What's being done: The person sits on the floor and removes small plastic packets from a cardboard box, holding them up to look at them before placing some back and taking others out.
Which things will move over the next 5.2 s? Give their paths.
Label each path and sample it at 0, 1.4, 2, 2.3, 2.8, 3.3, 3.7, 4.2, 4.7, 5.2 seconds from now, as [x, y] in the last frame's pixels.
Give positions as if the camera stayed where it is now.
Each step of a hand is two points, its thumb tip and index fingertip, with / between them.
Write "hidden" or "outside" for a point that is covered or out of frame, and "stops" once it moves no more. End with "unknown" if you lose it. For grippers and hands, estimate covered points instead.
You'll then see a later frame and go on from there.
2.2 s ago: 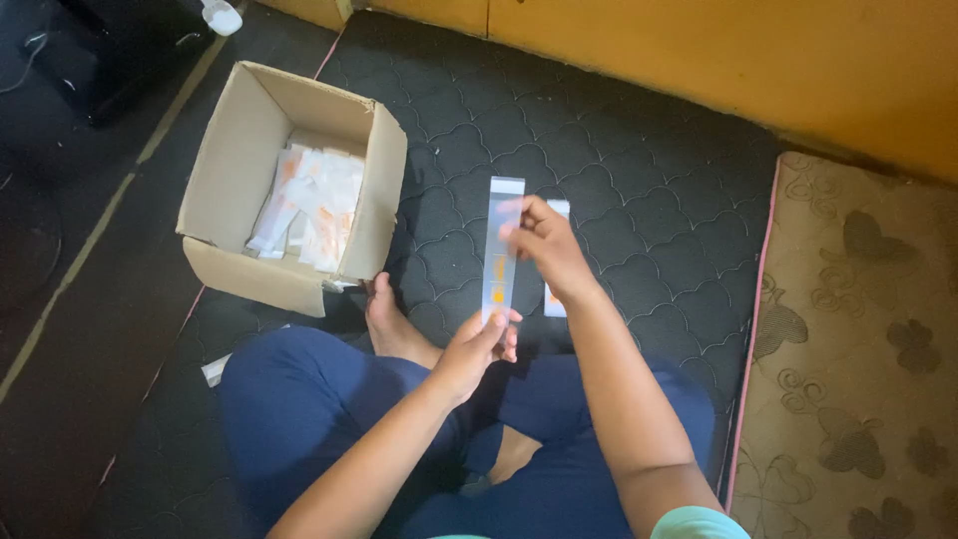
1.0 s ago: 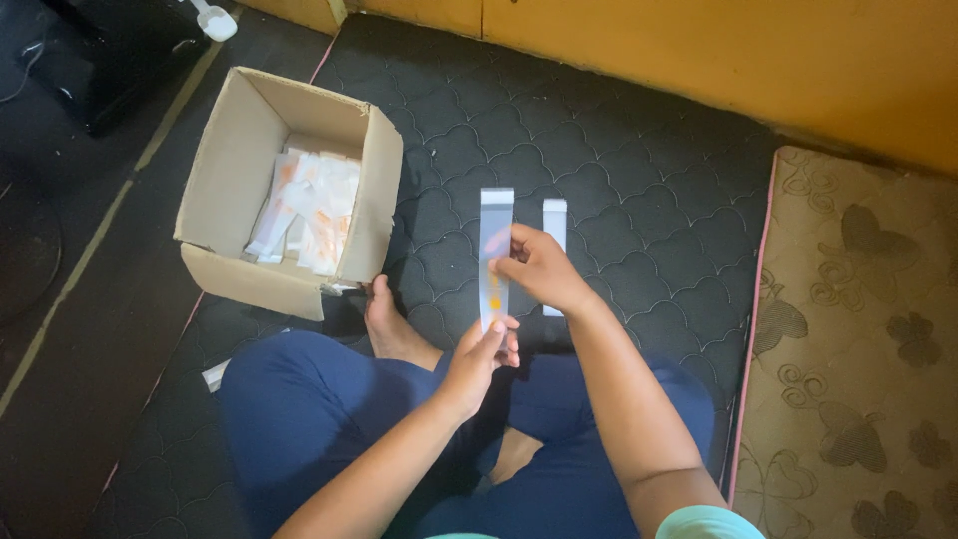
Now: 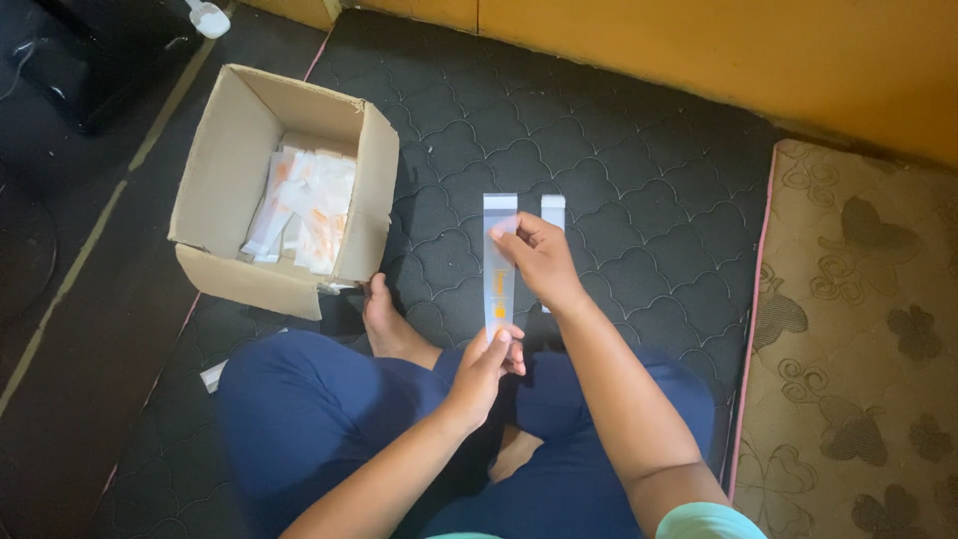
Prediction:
clear plastic packet with orange print: [498, 269] [499, 269] [502, 272] [503, 272] [503, 272] [503, 270] [519, 273] [505, 276] [503, 275] [500, 268]
left hand: [504, 330]/[522, 338] [503, 327]/[522, 335] [474, 313]/[520, 330] [474, 314]/[521, 331] [474, 315]/[520, 330] [480, 317]/[519, 330] [513, 333]/[512, 325] [504, 331]/[513, 318] [502, 310]/[518, 296] [503, 229]/[532, 241]
right hand: [498, 236]/[495, 242] [501, 236]/[497, 237] [508, 232]/[503, 234] [507, 231]/[504, 234] [507, 230]/[503, 235] [505, 227]/[503, 231] [510, 225]/[497, 196] [509, 227]/[501, 225] [518, 221]/[515, 213] [517, 218]/[517, 206]

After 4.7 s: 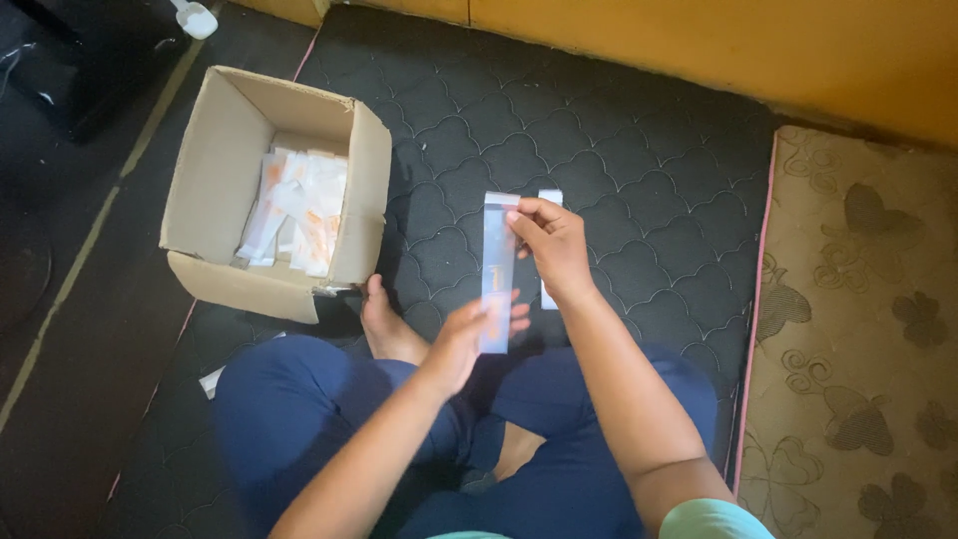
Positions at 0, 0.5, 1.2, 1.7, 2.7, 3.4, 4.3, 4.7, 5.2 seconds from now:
clear plastic packet with orange print: [497, 273] [494, 266] [498, 272] [502, 273] [484, 236] [496, 262] [503, 267] [505, 240] [476, 237]
left hand: [497, 308]/[513, 293] [495, 226]/[525, 237] [504, 278]/[526, 282] [510, 321]/[530, 323] [494, 300]/[512, 309] [503, 316]/[525, 324] [509, 327]/[529, 330] [466, 282]/[471, 278] [418, 234]/[421, 239]
right hand: [511, 217]/[507, 209] [509, 214]/[509, 203] [508, 214]/[507, 200] [509, 213]/[508, 199] [484, 297]/[469, 283] [493, 252]/[473, 247] [503, 229]/[483, 230] [542, 211]/[525, 198] [527, 239]/[528, 221]

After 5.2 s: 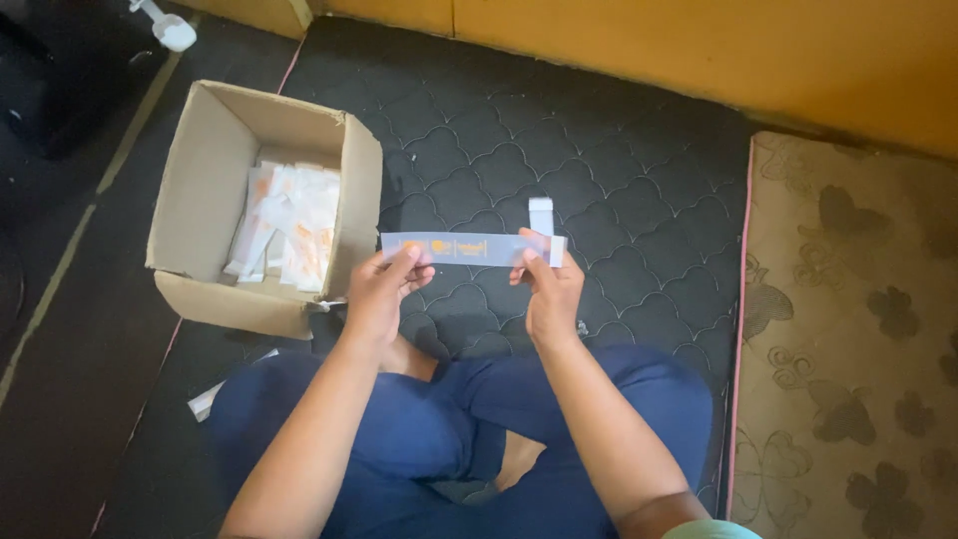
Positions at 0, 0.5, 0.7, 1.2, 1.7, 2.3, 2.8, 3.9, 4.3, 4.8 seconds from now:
clear plastic packet with orange print: [473, 250] [492, 262] [508, 273] [520, 283] [514, 278] [495, 269] [474, 260] [447, 246] [418, 264] [406, 275]
left hand: [415, 250]/[418, 254] [435, 259]/[437, 264] [451, 267]/[453, 273] [463, 279]/[461, 278] [461, 269]/[460, 270] [440, 261]/[439, 260] [418, 254]/[416, 251] [386, 237]/[390, 241] [434, 264]/[439, 231] [464, 278]/[471, 261]
right hand: [524, 252]/[524, 233] [491, 266]/[488, 238] [479, 270]/[473, 247] [467, 274]/[457, 263] [474, 272]/[463, 259] [484, 266]/[477, 250] [494, 261]/[488, 244] [510, 248]/[507, 232] [487, 264]/[479, 251] [469, 276]/[470, 267]

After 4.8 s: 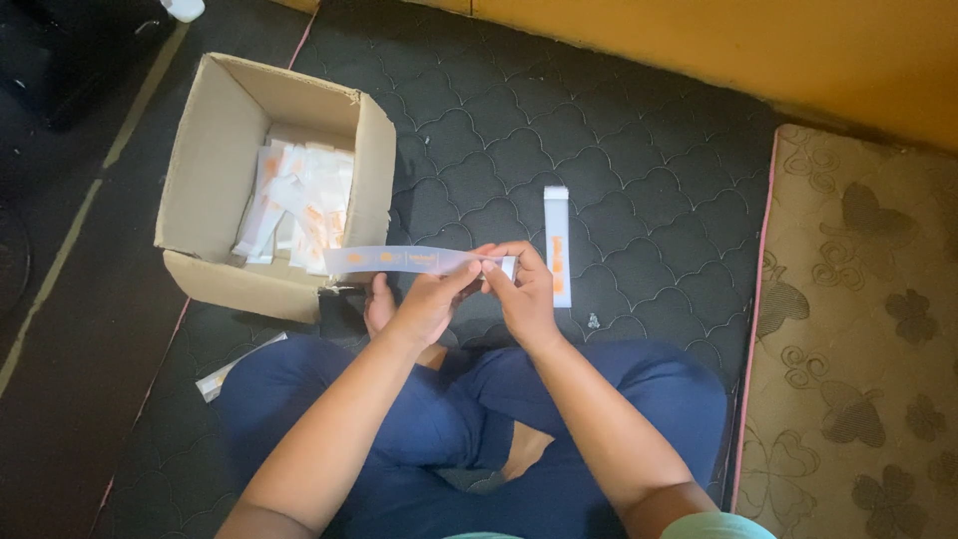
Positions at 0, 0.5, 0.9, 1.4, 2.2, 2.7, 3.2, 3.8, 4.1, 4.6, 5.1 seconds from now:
clear plastic packet with orange print: [421, 260] [449, 254] [449, 244] [473, 233] [472, 231] [517, 222] [562, 219] [554, 238] stops
left hand: [480, 265]/[487, 248] [463, 249]/[476, 242] [435, 236]/[448, 224] [395, 218]/[404, 205] [392, 216]/[388, 201] [443, 246]/[437, 236] [531, 294]/[527, 284] [541, 298]/[536, 287] [542, 302]/[536, 291] [543, 301]/[535, 286] [540, 295]/[529, 282]
right hand: [485, 264]/[486, 255] [499, 255]/[502, 248] [513, 247]/[517, 237] [538, 235]/[544, 225] [537, 234]/[540, 222] [580, 195]/[597, 169] [582, 159]/[604, 153] [566, 194]/[572, 186] [562, 196]/[567, 189] [559, 203]/[561, 195] [552, 204]/[556, 197]

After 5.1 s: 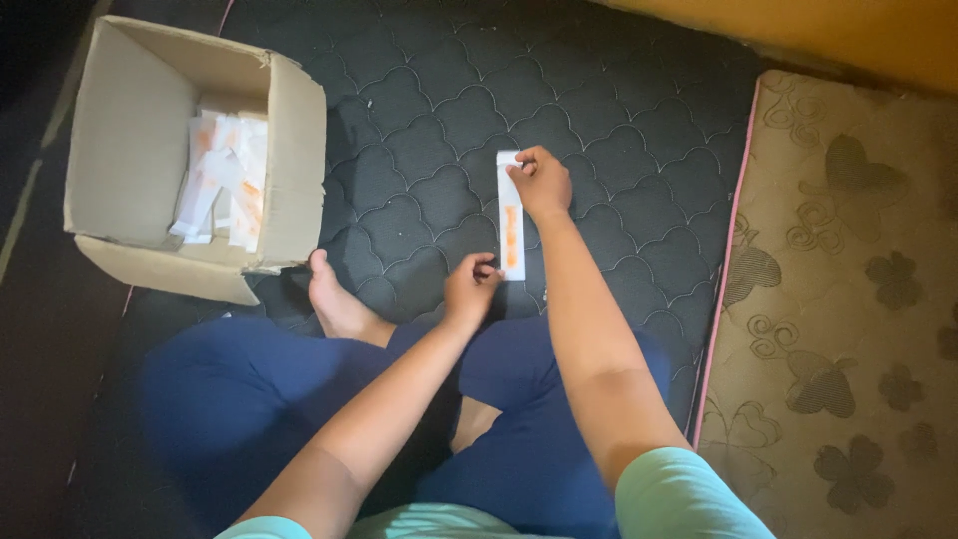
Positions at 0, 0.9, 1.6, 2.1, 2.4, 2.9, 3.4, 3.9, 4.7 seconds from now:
clear plastic packet with orange print: hidden hidden hidden hidden hidden hidden [242, 182] [215, 152] [432, 232]
left hand: [501, 273]/[491, 259] [242, 228]/[151, 178] [204, 174]/[157, 152] [279, 211]/[265, 199] [289, 223]/[290, 217] [273, 227]/[277, 222] [226, 193]/[237, 179] [225, 212]/[227, 191] [369, 244]/[370, 227]
right hand: [512, 174]/[516, 165] [341, 238]/[340, 175] [150, 225]/[118, 165] [254, 144]/[256, 117] [272, 171]/[301, 159] [265, 174]/[299, 166] [210, 158]/[248, 152] [185, 159]/[235, 91] [458, 241]/[471, 228]

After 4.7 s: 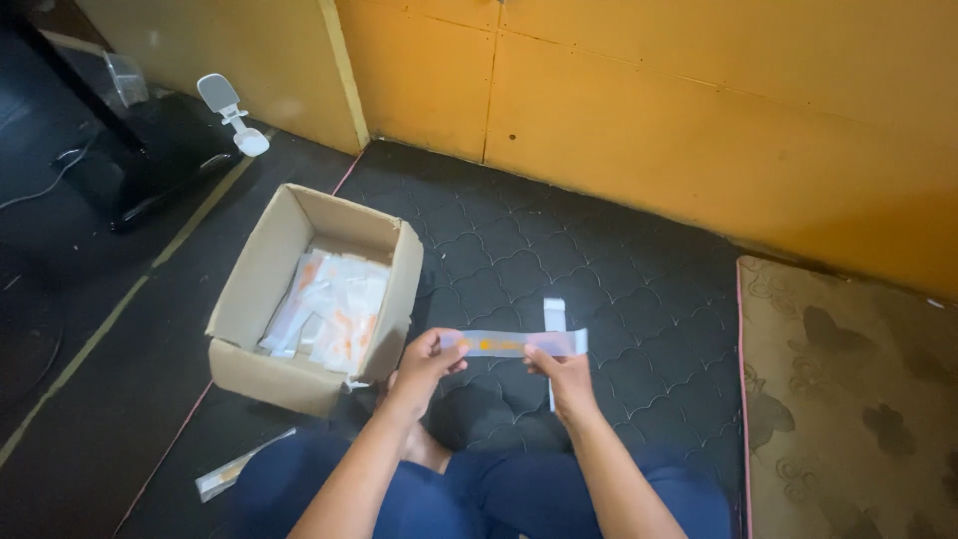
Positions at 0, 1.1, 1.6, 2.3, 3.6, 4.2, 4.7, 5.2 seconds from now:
clear plastic packet with orange print: [509, 344] [498, 344] [501, 347] [493, 355] [495, 340] [502, 347] stops
left hand: [466, 348]/[462, 336] [492, 394]/[495, 383] [508, 366]/[510, 362] [494, 326]/[509, 338] [504, 342]/[509, 341] [501, 348]/[511, 351] [500, 366]/[510, 371] [498, 390]/[510, 377]
right hand: [526, 354]/[535, 344] [512, 316]/[508, 307] [516, 321]/[513, 315] [504, 328]/[503, 324] [505, 321]/[503, 326] [515, 314]/[511, 319] stops

